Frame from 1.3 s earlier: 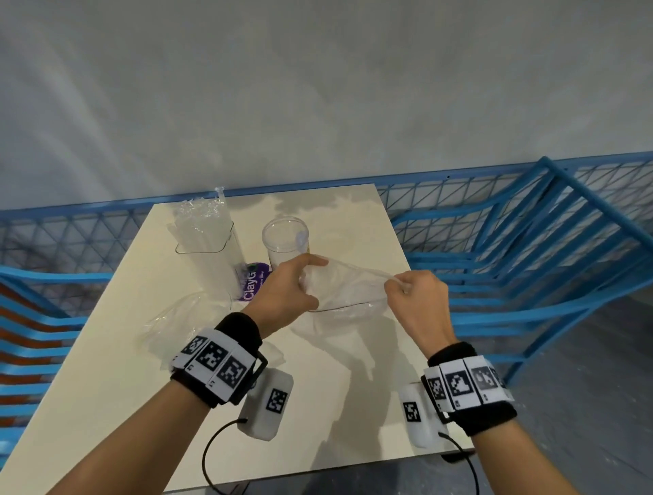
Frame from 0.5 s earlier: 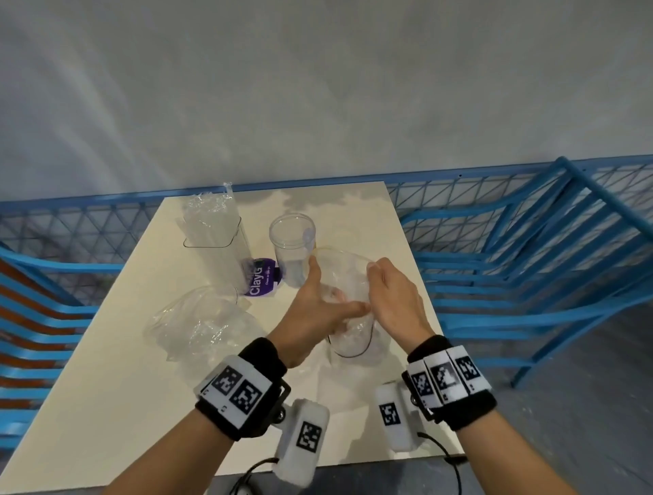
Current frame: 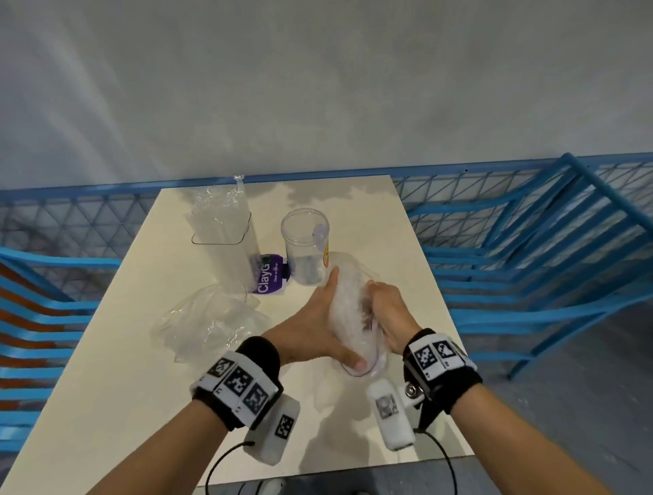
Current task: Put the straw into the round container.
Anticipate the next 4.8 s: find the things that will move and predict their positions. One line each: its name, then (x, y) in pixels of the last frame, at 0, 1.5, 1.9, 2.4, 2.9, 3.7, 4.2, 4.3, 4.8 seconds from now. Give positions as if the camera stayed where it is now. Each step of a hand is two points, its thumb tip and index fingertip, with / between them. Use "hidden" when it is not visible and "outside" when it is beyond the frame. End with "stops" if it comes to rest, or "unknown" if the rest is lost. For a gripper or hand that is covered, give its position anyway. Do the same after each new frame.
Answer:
clear zip bag with purple seal: (353, 314) (338, 279) (343, 279) (338, 292) (314, 297) (303, 290) stops
bunch of wrapped straws: hidden hidden hidden hidden hidden (327, 222) (319, 210) (314, 213) (333, 151)
left hand: (369, 366)/(352, 270) (315, 313)/(325, 270) (333, 285)/(328, 279) (343, 314)/(320, 259) (299, 270)/(276, 254) (295, 293)/(266, 262) (290, 292)/(267, 261) (293, 291)/(271, 260) (284, 288)/(265, 260)
right hand: (371, 284)/(360, 293) (388, 274)/(373, 274) (384, 288)/(379, 271) (372, 293)/(355, 287) (349, 275)/(336, 251) (313, 218)/(312, 218) (304, 205)/(306, 187) (293, 217)/(292, 201) (320, 132)/(320, 135)

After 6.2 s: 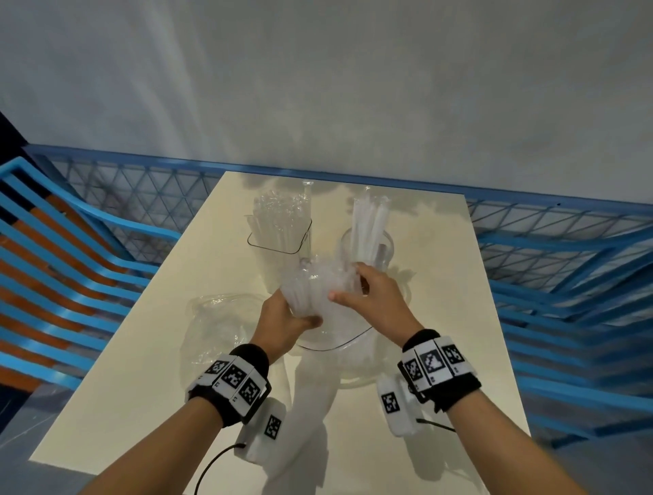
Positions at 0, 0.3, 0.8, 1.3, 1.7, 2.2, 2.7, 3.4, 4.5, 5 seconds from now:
bunch of wrapped straws: hidden (369, 275) (395, 234) (439, 109) (388, 205) (372, 232) hidden hidden hidden hidden
bunch of wrapped straws: hidden hidden hidden hidden hidden hidden hidden (363, 279) (369, 213) (361, 233)
left hand: (320, 322)/(309, 289) (321, 326)/(309, 294) (324, 327)/(312, 291) (317, 323)/(305, 284) (318, 331)/(306, 297) (318, 331)/(306, 298) (315, 327)/(304, 298) (321, 326)/(311, 302) (319, 328)/(308, 307) (321, 325)/(310, 302)
right hand: (329, 295)/(336, 271) (362, 255)/(363, 246) (401, 192)/(405, 183) (468, 46)/(488, 22) (384, 173)/(394, 167) (381, 201)/(377, 200) (352, 236)/(347, 228) (362, 251)/(364, 258) (352, 175)/(360, 186) (346, 202)/(340, 191)

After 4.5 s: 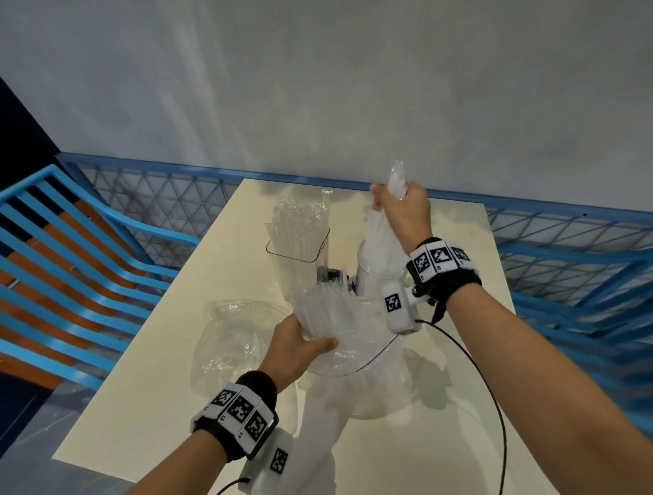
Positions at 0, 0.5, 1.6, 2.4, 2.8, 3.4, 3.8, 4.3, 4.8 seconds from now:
clear zip bag with purple seal: (357, 349) (360, 343) (359, 354) (373, 351) (374, 347) (374, 347) (376, 348) stops
round clear container: (380, 274) (380, 274) (380, 274) (380, 274) (380, 274) (380, 274) (397, 262) (409, 261) (405, 264)
bunch of wrapped straws: (389, 223) (379, 242) hidden hidden hidden hidden hidden hidden hidden
bunch of wrapped straws: hidden hidden (366, 304) (439, 202) (409, 201) (440, 169) (450, 176) (454, 172) (415, 222)
left hand: (336, 339)/(325, 317) (338, 335)/(327, 312) (349, 336)/(344, 314) (343, 336)/(337, 319) (344, 337)/(338, 316) (345, 337)/(338, 318) (349, 336)/(341, 318) (347, 338)/(341, 321) (346, 336)/(337, 316)
right hand: (372, 185)/(380, 196) (364, 211)/(358, 201) (350, 311)/(356, 292) (437, 151)/(438, 149) (390, 165)/(399, 163) (439, 121)/(457, 117) (459, 128)/(500, 125) (457, 117)/(502, 113) (398, 200)/(408, 195)

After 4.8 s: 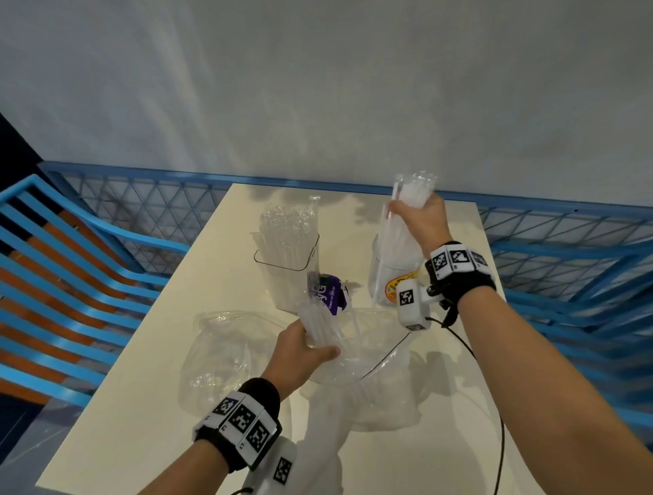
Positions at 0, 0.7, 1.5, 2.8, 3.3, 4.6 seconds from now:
clear zip bag with purple seal: (369, 362) (375, 366) (374, 363) (365, 359) (366, 364) (365, 385)
bunch of wrapped straws: (406, 227) (438, 196) (403, 251) (385, 239) hidden hidden
bunch of wrapped straws: (320, 325) (322, 326) (323, 325) (322, 323) (387, 311) (384, 232)
left hand: (338, 347)/(329, 325) (343, 349)/(333, 328) (342, 349)/(334, 326) (339, 350)/(330, 325) (366, 361)/(358, 307) unknown
right hand: (387, 205)/(398, 199) (430, 150)/(440, 140) (414, 219)/(390, 210) (356, 289)/(367, 256) (372, 291)/(369, 302) unknown

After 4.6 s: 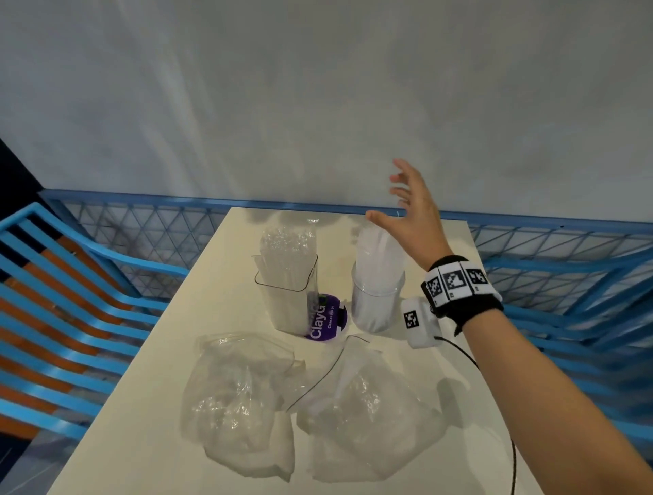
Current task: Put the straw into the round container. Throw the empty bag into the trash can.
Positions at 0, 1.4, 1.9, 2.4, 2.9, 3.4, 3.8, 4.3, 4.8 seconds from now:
clear zip bag with purple seal: (367, 410) hidden (187, 269) (171, 330) (206, 381) (211, 378) (180, 365) (308, 382) hidden
crumpled clear plastic bag: (240, 401) (240, 401) (240, 401) (240, 401) (200, 440) (215, 407) (190, 376) (317, 384) hidden

